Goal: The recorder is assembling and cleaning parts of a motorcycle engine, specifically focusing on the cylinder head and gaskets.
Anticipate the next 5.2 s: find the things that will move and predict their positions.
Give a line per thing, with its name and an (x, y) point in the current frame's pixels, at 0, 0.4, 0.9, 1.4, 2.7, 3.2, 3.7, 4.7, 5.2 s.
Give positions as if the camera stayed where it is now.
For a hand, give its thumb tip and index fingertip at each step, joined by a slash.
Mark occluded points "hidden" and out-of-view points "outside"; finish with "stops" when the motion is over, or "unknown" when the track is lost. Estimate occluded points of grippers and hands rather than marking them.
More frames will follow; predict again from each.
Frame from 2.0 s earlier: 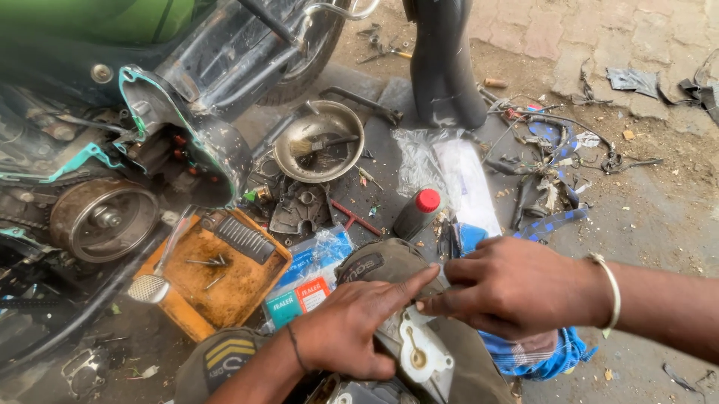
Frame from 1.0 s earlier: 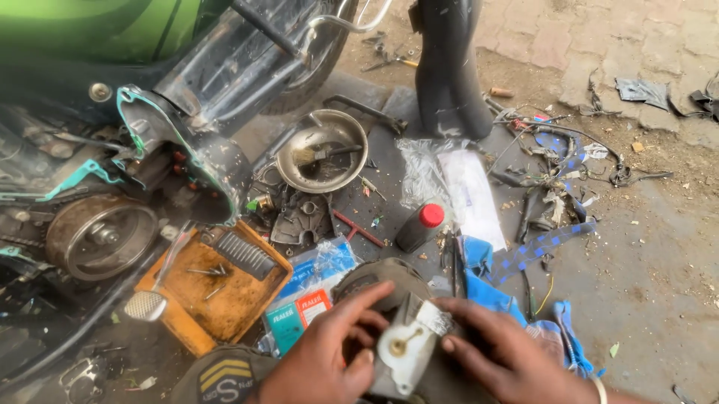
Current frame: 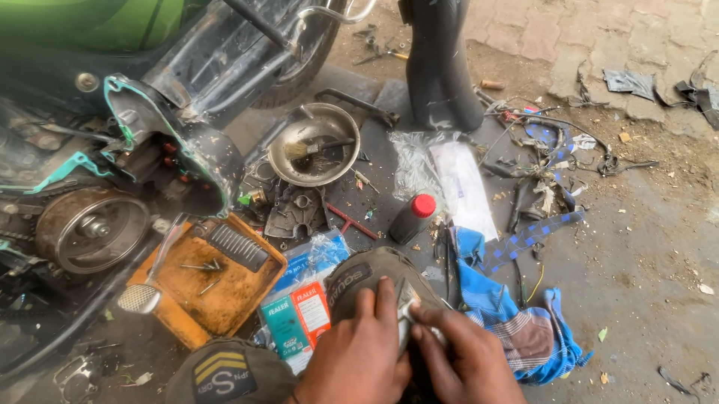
small silvery scraper blade: (420, 321) (424, 332) (419, 339) (417, 337) (416, 324) (415, 325) (420, 337) hidden hidden
left hand: (401, 363)/(378, 278) (404, 356)/(377, 282) (404, 354)/(375, 280) (397, 345)/(371, 280) (397, 334)/(372, 279) (393, 330)/(371, 281) (397, 335)/(373, 279) (425, 365)/(382, 274) (382, 353)/(386, 295)
right hand: (420, 333)/(420, 312) (429, 348)/(425, 326) (420, 349)/(419, 326) (417, 343)/(419, 321) (412, 335)/(415, 323) (412, 331)/(417, 327) (416, 338)/(417, 333) (488, 316)/(481, 308) (499, 348)/(495, 337)

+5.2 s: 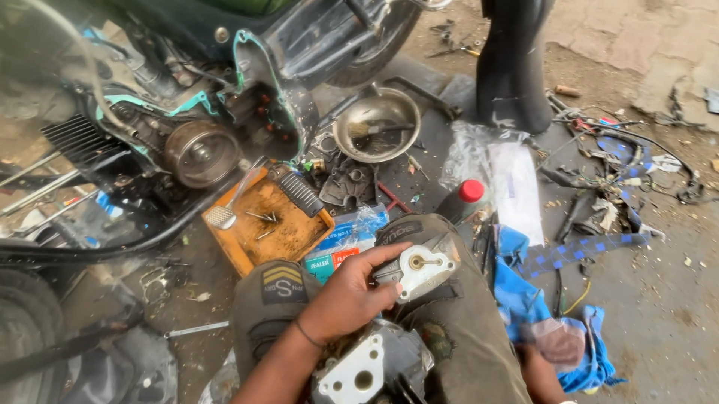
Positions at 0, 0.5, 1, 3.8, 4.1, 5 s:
small metal cylinder head side cover: (421, 266) (418, 278) (351, 271) hidden hidden hidden
finned motorcycle cylinder head: (373, 368) (373, 368) (373, 368) (328, 327) (345, 344) (324, 382)
small silvery scraper blade: hidden hidden hidden (399, 318) (383, 312) (369, 321)
left hand: (401, 291)/(413, 248) (415, 308)/(410, 253) (348, 295)/(347, 267) unknown
right hand: (518, 354)/(516, 343) (507, 340)/(501, 339) (498, 317)/(493, 308) (413, 318)/(369, 308) (405, 300)/(360, 314) (397, 320)/(345, 329)

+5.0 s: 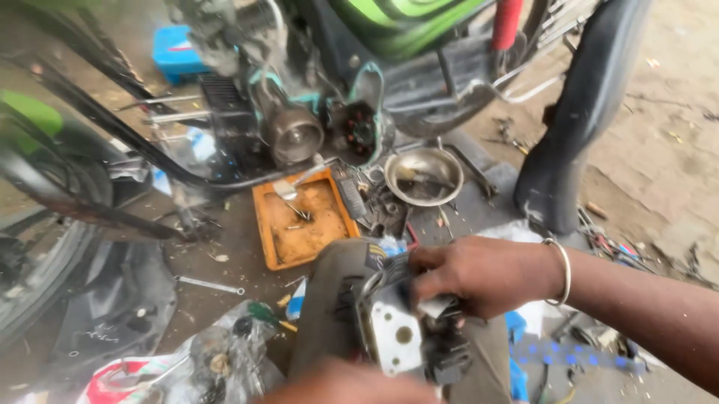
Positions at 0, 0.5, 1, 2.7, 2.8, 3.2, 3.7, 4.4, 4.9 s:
small metal cylinder head side cover: hidden (343, 240) (339, 253) (354, 261) (355, 264) (362, 260) (366, 252) (368, 248) (375, 243)
finned motorcycle cylinder head: (407, 325) (406, 301) (401, 328) (429, 292) stops
small silvery scraper blade: (436, 303) hidden hidden hidden (398, 365) (405, 331) (404, 312) (408, 306) (409, 305)
right hand: (458, 313)/(415, 300) (466, 299)/(441, 267) (412, 383)/(428, 357) unknown

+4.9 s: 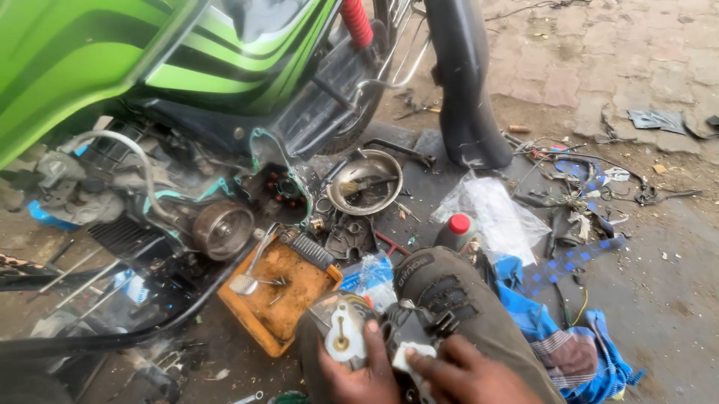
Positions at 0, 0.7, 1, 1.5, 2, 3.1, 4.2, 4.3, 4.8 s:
small metal cylinder head side cover: (342, 331) (341, 336) (339, 338) (340, 333) (340, 337) (335, 336) (326, 341) (325, 342) (316, 356)
small silvery scraper blade: (409, 358) (410, 348) (409, 346) (406, 339) (408, 342) (405, 338) (403, 341) (402, 342) (410, 323)
left hand: (370, 324)/(329, 317) (371, 328)/(320, 325) (371, 329)/(321, 325) (370, 328)/(323, 321) (371, 330)/(322, 322) (362, 325)/(310, 314) (355, 330)/(309, 327) (356, 331)/(309, 329) (345, 346)/(314, 342)
right hand: (443, 389)/(413, 361) (431, 365)/(413, 351) (434, 359)/(414, 346) (429, 355)/(411, 338) (426, 358)/(409, 338) (422, 358)/(408, 336) (420, 358)/(404, 337) (419, 357)/(404, 338) (423, 343)/(404, 321)

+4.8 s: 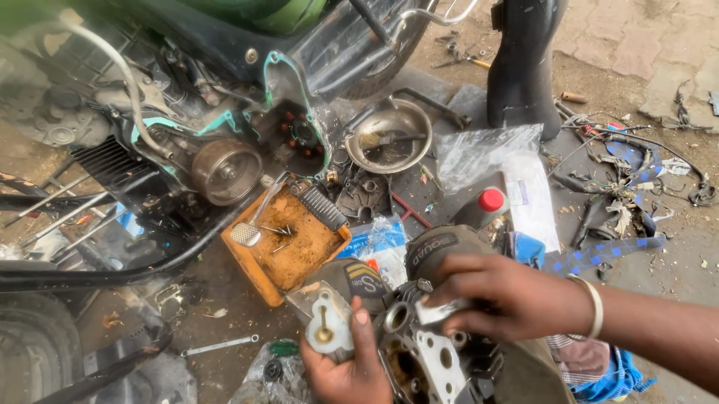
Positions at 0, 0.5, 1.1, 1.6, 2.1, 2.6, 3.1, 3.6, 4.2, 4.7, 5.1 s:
small metal cylinder head side cover: (325, 322) (352, 315) (356, 317) (358, 316) (356, 310) (358, 312) (357, 305) (361, 301) (359, 309) stops
small silvery scraper blade: (437, 311) (429, 351) (429, 348) (436, 370) (419, 338) (430, 345) (429, 338) (432, 329) (436, 328) (439, 316) (440, 314)
left hand: (357, 317)/(324, 306) (387, 308)/(336, 290) (389, 307)/(334, 295) (392, 311)/(341, 295) (387, 309)/(337, 293) (390, 309)/(337, 293) (389, 306)/(340, 288) (394, 304)/(345, 285) (392, 310)/(340, 291) stops
right hand: (449, 335)/(431, 307) (451, 380)/(435, 350) (441, 378)/(434, 349) (452, 392)/(446, 369) (434, 365)/(427, 332) (440, 373)/(432, 349) (450, 360)/(430, 338) (462, 344)/(433, 330) (462, 340)/(437, 321) stops

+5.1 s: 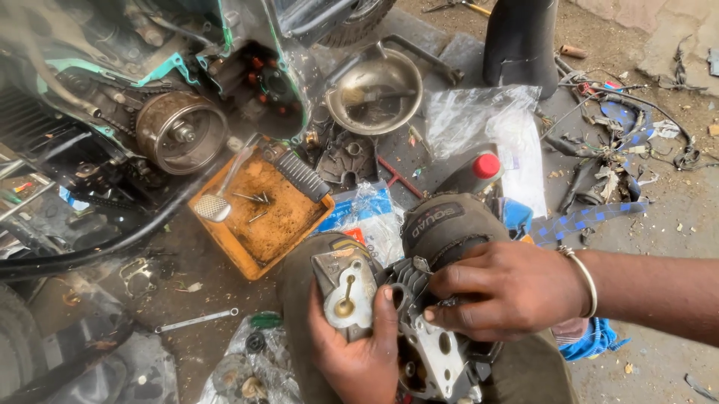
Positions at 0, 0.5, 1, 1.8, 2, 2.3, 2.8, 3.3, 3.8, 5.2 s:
small metal cylinder head side cover: (346, 295) (347, 292) (342, 291) (350, 289) (350, 288) (351, 285) stops
small silvery scraper blade: (442, 305) (443, 307) (451, 340) (461, 381) (461, 380) (461, 377) (459, 381) (462, 382) (461, 385) hidden
left hand: (382, 293)/(323, 273) (382, 292)/(326, 271) (381, 286)/(324, 271) (388, 289)/(327, 271) (388, 287)/(328, 269) (388, 284)/(331, 263) stops
right hand: (463, 332)/(433, 315) (464, 337)/(427, 322) (483, 400)/(442, 362) outside/(468, 379) outside/(469, 379) outside/(465, 380) outside/(461, 382) outside/(466, 386) outside/(460, 382) (511, 394)/(463, 367)

